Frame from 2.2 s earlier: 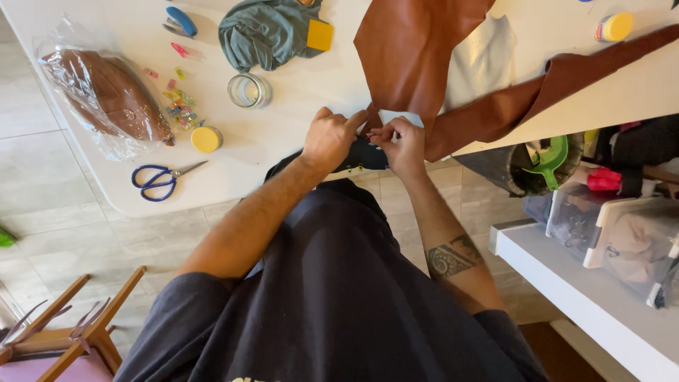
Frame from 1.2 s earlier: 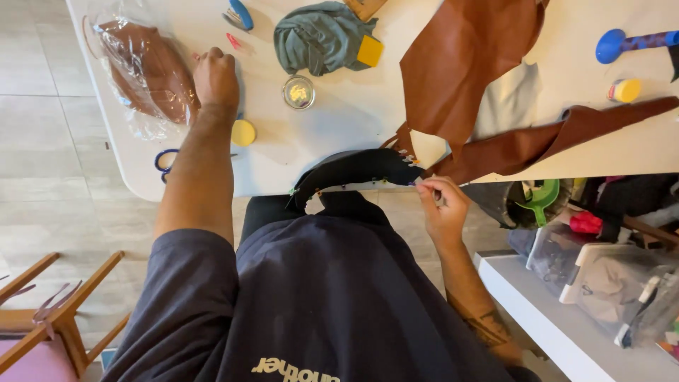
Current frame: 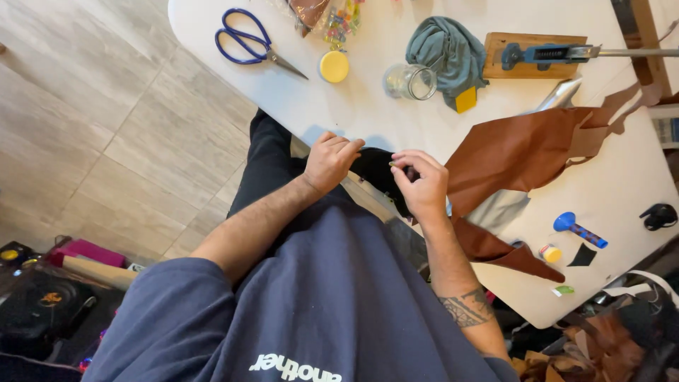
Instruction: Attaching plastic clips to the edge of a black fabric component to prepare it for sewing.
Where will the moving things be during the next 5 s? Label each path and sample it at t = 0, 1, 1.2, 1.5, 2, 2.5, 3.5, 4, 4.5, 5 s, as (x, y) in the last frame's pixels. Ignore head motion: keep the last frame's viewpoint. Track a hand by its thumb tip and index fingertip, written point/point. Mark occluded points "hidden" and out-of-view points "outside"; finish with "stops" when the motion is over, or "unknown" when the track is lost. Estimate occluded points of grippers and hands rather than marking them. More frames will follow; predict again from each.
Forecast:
black zippered fabric panel: (377, 172) (387, 177) (387, 178) (388, 178) (387, 176) (386, 176) (398, 171) (403, 173) (431, 158) (395, 155)
small translucent plastic clip: (394, 163) (376, 136) (377, 138) (377, 138) (373, 132) (372, 136) hidden hidden hidden hidden
left hand: (363, 150)/(363, 141) (364, 137)/(370, 136) (366, 136)/(369, 137) (371, 135)/(367, 138) (372, 139)/(374, 122) (373, 137)/(378, 120) (389, 144)/(400, 125) (391, 146)/(402, 132) (414, 168)/(413, 170) (354, 169)/(330, 127)
right hand: (391, 167)/(395, 167) (382, 134)/(385, 134) (382, 134)/(385, 133) (382, 136)/(386, 137) (382, 135)/(386, 131) (379, 135)/(386, 134) (427, 163)/(438, 152) (427, 179)/(435, 172) (439, 206)/(438, 202) (390, 208)/(400, 205)

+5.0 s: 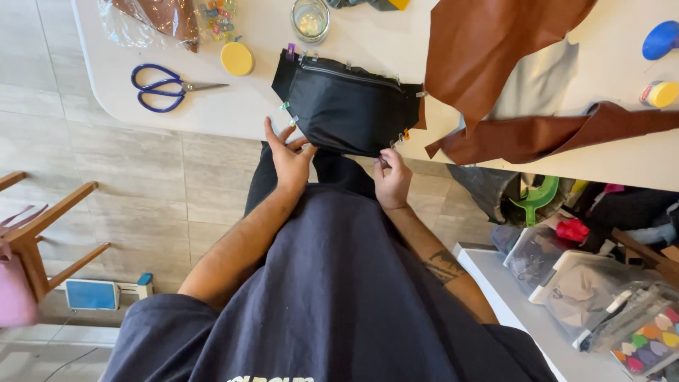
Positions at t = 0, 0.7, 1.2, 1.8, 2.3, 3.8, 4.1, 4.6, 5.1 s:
black zippered fabric panel: (348, 106) (348, 108) (348, 109) (347, 108) (349, 108) (355, 109) (368, 108) (315, 116) (366, 108)
left hand: (315, 145)/(269, 120) (308, 142)/(289, 120) (308, 137)/(305, 131) (311, 138)/(307, 136) (318, 142)/(308, 137) (315, 138)/(318, 138) (319, 141)/(322, 141) (315, 145)/(316, 154) (316, 143)/(315, 146)
right hand: (379, 159)/(384, 152) (371, 154)/(378, 154) (378, 149)/(374, 154) (388, 144)/(378, 153) (374, 150)/(376, 158) (384, 153)/(384, 160) (280, 104)/(277, 100) (237, 14)/(234, 18) (266, 98)/(270, 98)

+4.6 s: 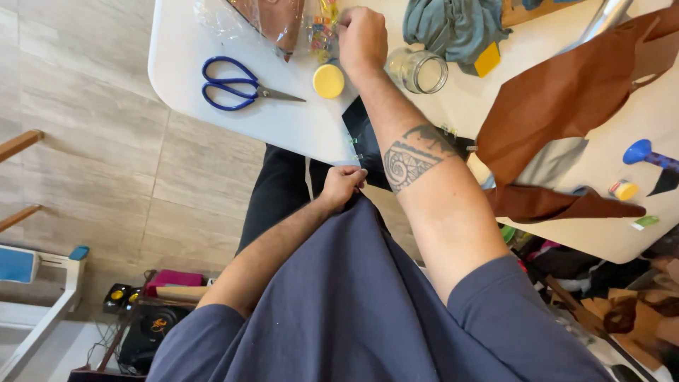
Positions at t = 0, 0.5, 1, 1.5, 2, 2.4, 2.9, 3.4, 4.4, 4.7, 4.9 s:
black zippered fabric panel: (373, 143) (423, 149) (402, 152) (398, 151) (411, 150) (415, 151) (396, 148) (405, 151) (391, 143) (387, 141) (380, 139)
green plastic clip: hidden (383, 143) (368, 195) (370, 180) (372, 179) stops
green plastic clip: hidden hidden hidden hidden hidden hidden (398, 228) hidden hidden hidden (390, 213)
left hand: (366, 171)/(365, 181) (365, 168)/(363, 171) (364, 174)/(359, 178) (362, 173)/(360, 174) (363, 168)/(360, 169) (369, 176)/(363, 171) (365, 179)/(357, 168) (374, 178)/(362, 172) (387, 184)/(370, 180) stops
right hand: (340, 29)/(336, 33) (386, 143)/(391, 145) (362, 197)/(369, 211) (361, 183)/(363, 200) (371, 177)/(375, 178) (337, 44)/(336, 41) (391, 225)/(396, 217) (412, 190)/(409, 200) (389, 211)/(390, 203) stops

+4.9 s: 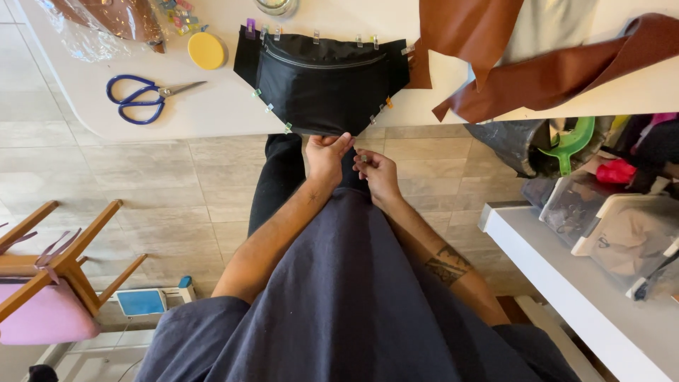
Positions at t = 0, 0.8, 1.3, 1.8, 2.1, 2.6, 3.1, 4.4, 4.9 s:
green plastic clip: (364, 159) (362, 147) (364, 138) (365, 128) (365, 130) (365, 128) (366, 126) (361, 117) (361, 117)
left hand: (347, 132)/(334, 129) (347, 127)/(337, 128) (347, 128)/(339, 129) (350, 130)/(341, 130) (357, 127)/(343, 130) (354, 124)/(343, 125) (353, 130)/(340, 129) (334, 122)/(325, 123) (336, 121)/(325, 123)
right hand: (356, 159)/(356, 150) (361, 152)/(362, 141) (362, 140)/(371, 137) (363, 130)/(374, 128) (364, 134)/(376, 133) (364, 132)/(378, 132) (364, 129)/(378, 127) (347, 118)/(348, 130) (344, 118)/(346, 127)

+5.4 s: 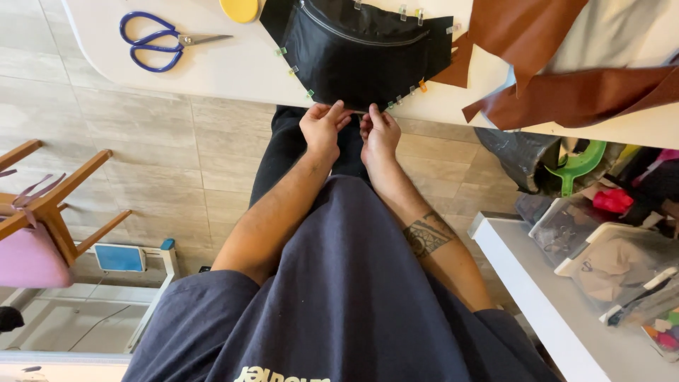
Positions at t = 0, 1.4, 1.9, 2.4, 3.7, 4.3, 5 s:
black zippered fabric panel: (356, 55) (359, 55) (359, 52) (383, 57) (360, 51) stops
red plastic clip: hidden hidden hidden hidden hidden (376, 131) (365, 118)
left hand: (342, 102)/(338, 105) (330, 93)/(329, 101) (337, 95)/(333, 99) (343, 100)/(341, 105) (337, 100)/(331, 107) (333, 98)/(325, 106) (331, 99)/(324, 109)
right hand: (371, 103)/(370, 115) (373, 101)/(373, 112) (377, 100)/(376, 112) (254, 12)/(255, 4) (334, 206)/(331, 199) (376, 136)/(372, 127) (362, 122)/(373, 126)

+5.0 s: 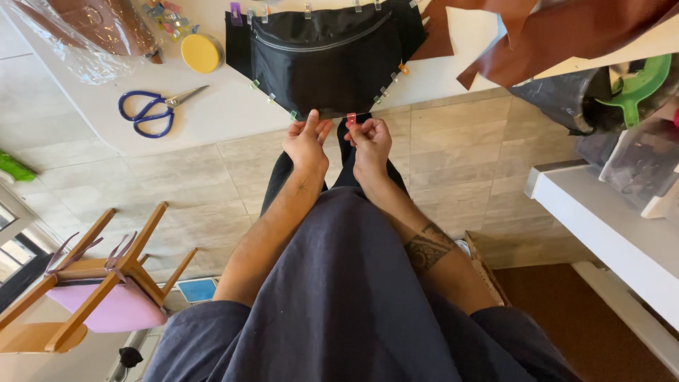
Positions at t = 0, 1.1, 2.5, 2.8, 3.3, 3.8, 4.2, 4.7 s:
black zippered fabric panel: (324, 62) (326, 66) (327, 70) (328, 66) (328, 62) (316, 65) (312, 71) (324, 67)
left hand: (314, 111)/(310, 122) (351, 112)/(342, 116) (350, 112)/(343, 116) (350, 113)/(342, 117) (328, 108)/(329, 117) (260, 105)/(250, 95) (217, 12)/(219, 13) (231, 20)/(232, 18)
right hand: (351, 124)/(363, 125) (355, 117)/(350, 120) (358, 117)/(353, 119) (372, 108)/(367, 116) (365, 99)/(370, 111) (421, 91)/(422, 94) (410, 56)/(429, 33) (397, 26)/outside

